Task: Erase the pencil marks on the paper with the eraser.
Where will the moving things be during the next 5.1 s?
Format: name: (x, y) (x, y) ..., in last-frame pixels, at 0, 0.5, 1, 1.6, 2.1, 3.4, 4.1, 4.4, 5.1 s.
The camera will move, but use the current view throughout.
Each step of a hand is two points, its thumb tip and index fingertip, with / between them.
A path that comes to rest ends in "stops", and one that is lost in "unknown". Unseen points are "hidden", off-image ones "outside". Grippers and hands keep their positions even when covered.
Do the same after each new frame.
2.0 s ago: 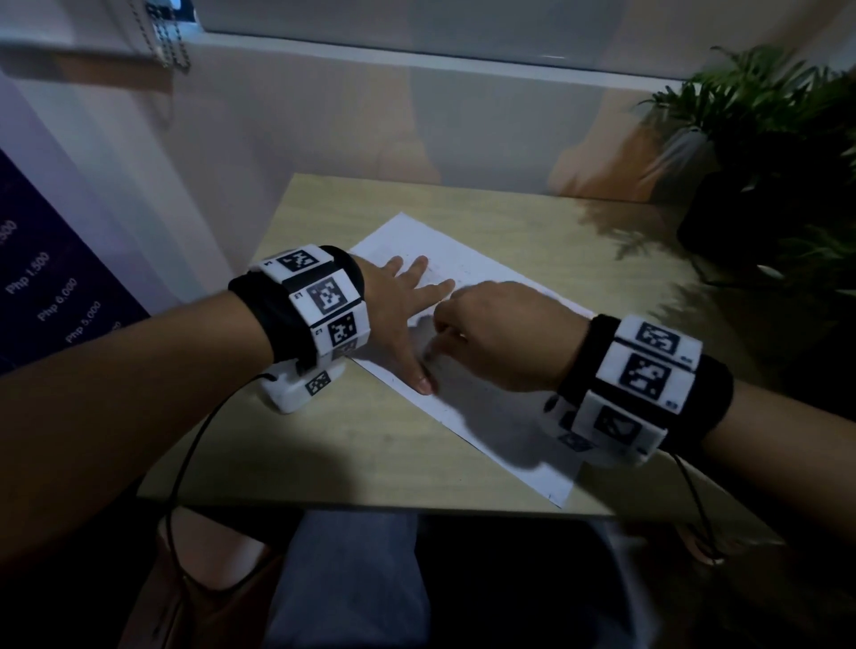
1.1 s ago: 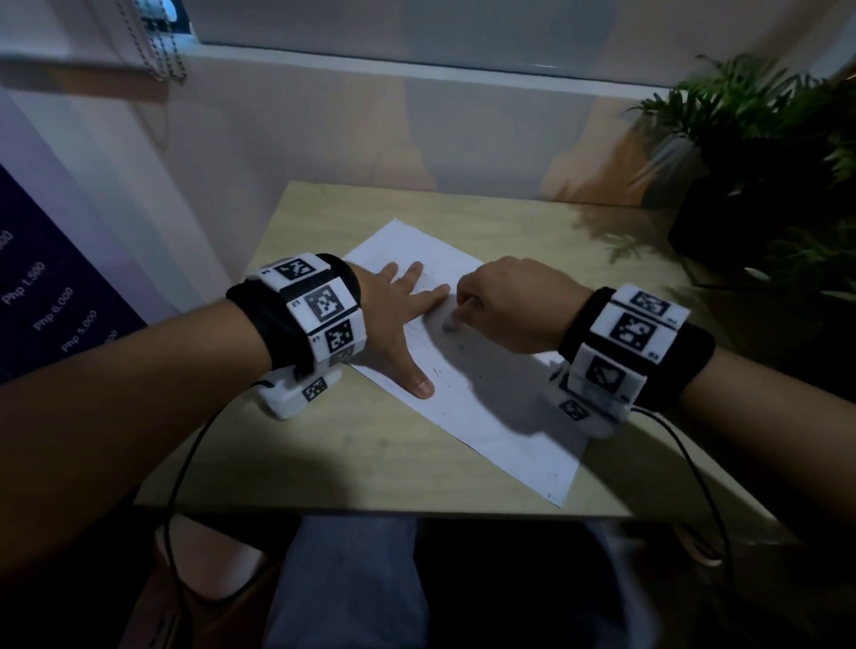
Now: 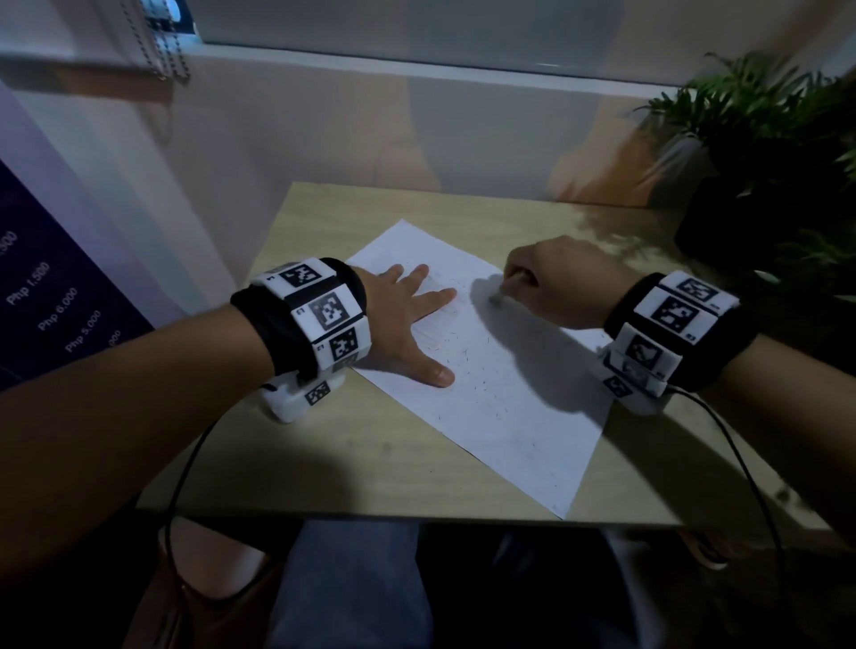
small white eraser: (499, 296) (464, 310) (478, 297) (455, 316) (475, 297) (456, 323) (465, 323) (459, 327) (432, 349)
left hand: (454, 383)/(450, 286) (455, 385)/(449, 283) (454, 386)/(448, 285) (449, 386)/(448, 285) (452, 384)/(450, 283) (453, 398)/(453, 284) (435, 396)/(449, 284) stops
right hand: (504, 283)/(517, 293) (468, 296)/(487, 303) (478, 290)/(500, 295) (460, 309)/(470, 315) (473, 294)/(498, 294) (454, 319)/(473, 319) (462, 317)/(492, 323) (447, 330)/(475, 327) (432, 346)/(458, 349)

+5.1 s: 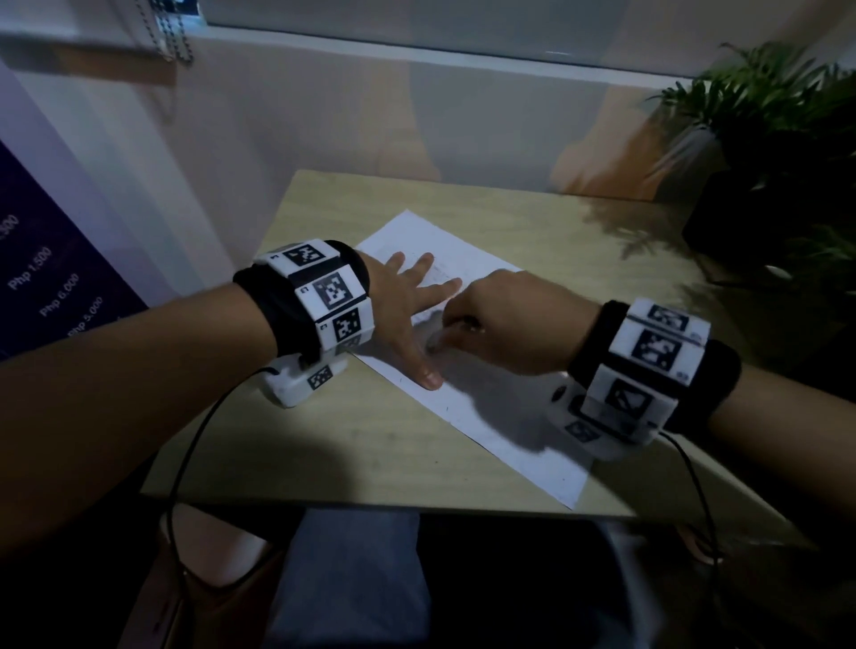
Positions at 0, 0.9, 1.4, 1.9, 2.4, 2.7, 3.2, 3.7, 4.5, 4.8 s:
small white eraser: (437, 340) (456, 315) (490, 277) (482, 282) (466, 296) (462, 282) (477, 280) (475, 267) (451, 339) (450, 334)
left hand: (443, 388)/(459, 278) (441, 386)/(442, 266) (442, 385)/(439, 267) (442, 383)/(438, 266) (445, 381)/(440, 265) (444, 382)/(440, 265) (443, 383)/(440, 266) (443, 385)/(441, 268) stops
right hand: (438, 337)/(463, 340) (462, 308)/(478, 316) (488, 272)/(524, 285) (484, 276)/(504, 281) (468, 284)/(488, 291) (471, 282)/(498, 286) (472, 279)/(486, 272) (478, 260)/(487, 256) (452, 333)/(475, 328) (448, 335)/(472, 331)

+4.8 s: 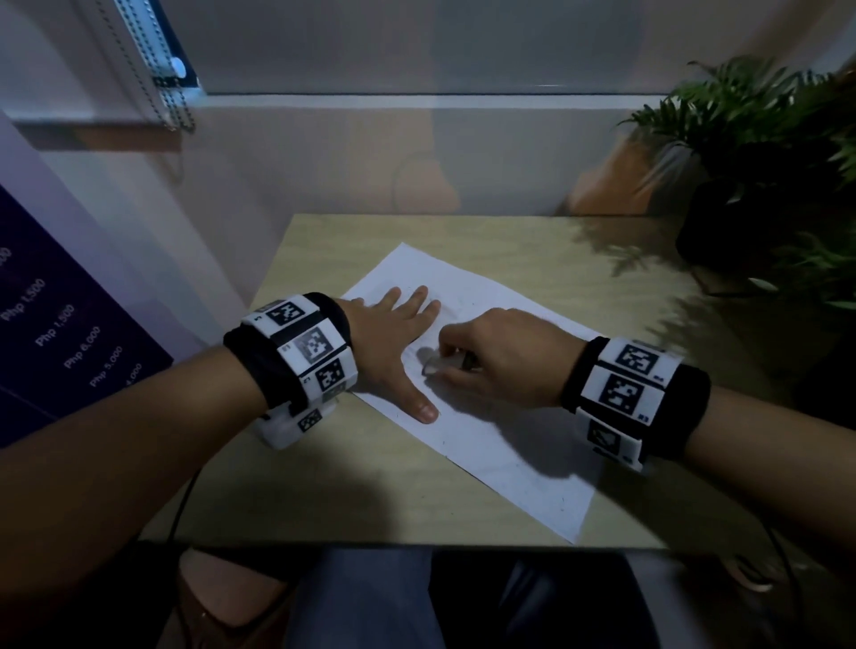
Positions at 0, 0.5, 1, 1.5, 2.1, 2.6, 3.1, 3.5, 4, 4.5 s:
small white eraser: (436, 365) (431, 366) (453, 340) (425, 362) (456, 329) (432, 359) (473, 327) (456, 339) (462, 307) (465, 306)
right hand: (434, 367)/(459, 361) (426, 364)/(459, 358) (446, 331)/(478, 334) (423, 361)/(459, 364) (454, 321)/(486, 331) (426, 352)/(454, 358) (470, 304)/(467, 314) (448, 334)/(478, 333) (452, 299)/(485, 304) (456, 298)/(489, 300)

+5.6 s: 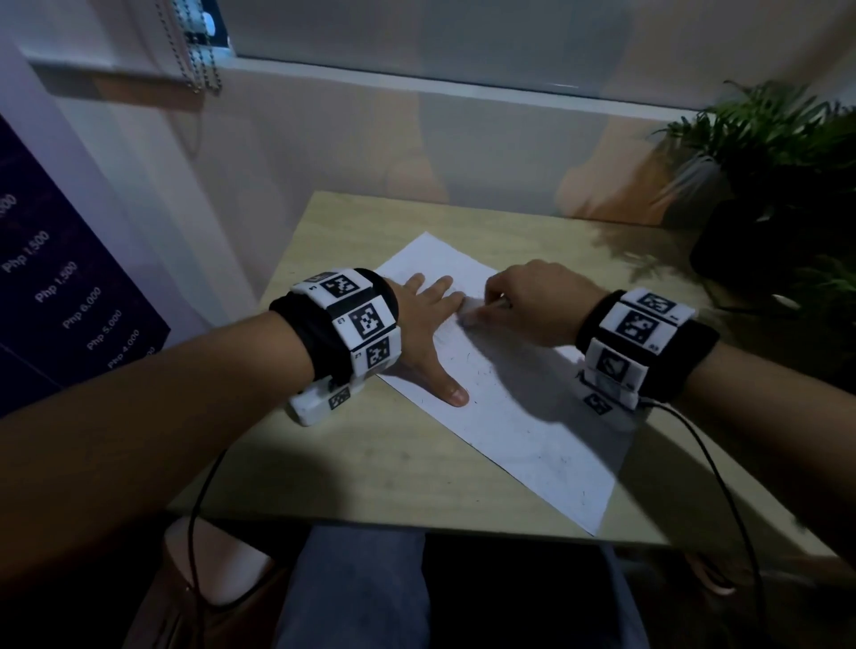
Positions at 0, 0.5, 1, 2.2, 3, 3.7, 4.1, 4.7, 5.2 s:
small white eraser: (472, 317) (476, 316) (479, 323) (450, 358) (461, 330) (457, 361) (451, 357) (484, 300) (483, 313)
right hand: (462, 313)/(499, 318) (470, 306)/(507, 309) (474, 323)/(488, 314) (441, 355)/(470, 353) (454, 322)/(490, 323) (450, 364)/(482, 357) (443, 361)/(473, 352) (473, 300)/(510, 302) (474, 312)/(500, 301)

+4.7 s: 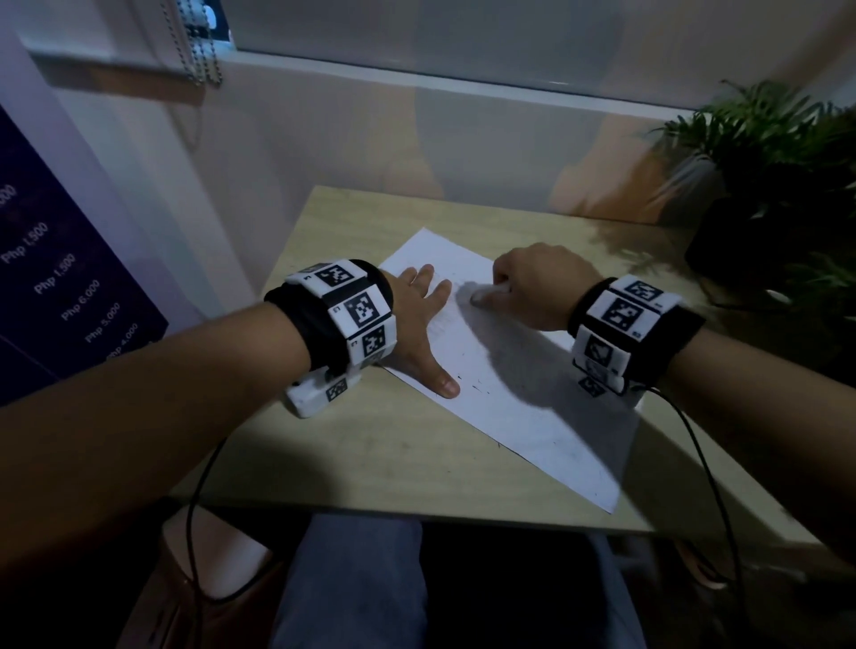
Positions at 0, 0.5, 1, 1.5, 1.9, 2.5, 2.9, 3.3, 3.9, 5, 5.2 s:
small white eraser: (483, 294) (482, 307) (463, 310) (483, 287) (496, 284) (457, 303) (465, 304) (471, 301) (462, 313) (454, 323) (446, 335)
right hand: (472, 294)/(509, 297) (473, 305)/(499, 296) (460, 308)/(483, 300) (476, 284)/(506, 280) (490, 278)/(517, 275) (452, 293)/(480, 293) (457, 300)/(484, 291) (464, 302)/(496, 296) (462, 304)/(489, 304) (451, 318)/(481, 318) (441, 334)/(471, 327)

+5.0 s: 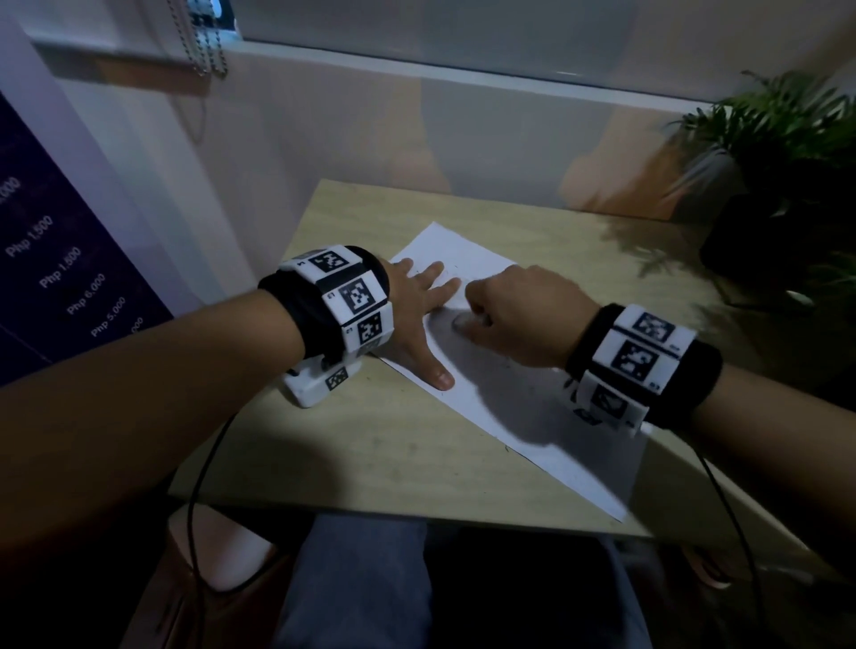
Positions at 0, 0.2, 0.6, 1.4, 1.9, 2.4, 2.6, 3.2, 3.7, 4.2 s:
small white eraser: (463, 321) (455, 334) (453, 325) (474, 305) (487, 284) (470, 296) (486, 281) (460, 304) stops
right hand: (459, 317)/(491, 316) (450, 333)/(480, 326) (448, 325)/(479, 318) (469, 301)/(506, 302) (480, 282)/(516, 284) (468, 290)/(501, 290) (478, 277)/(515, 280) (459, 301)/(481, 287) (451, 307)/(488, 295) (460, 296)/(493, 298)

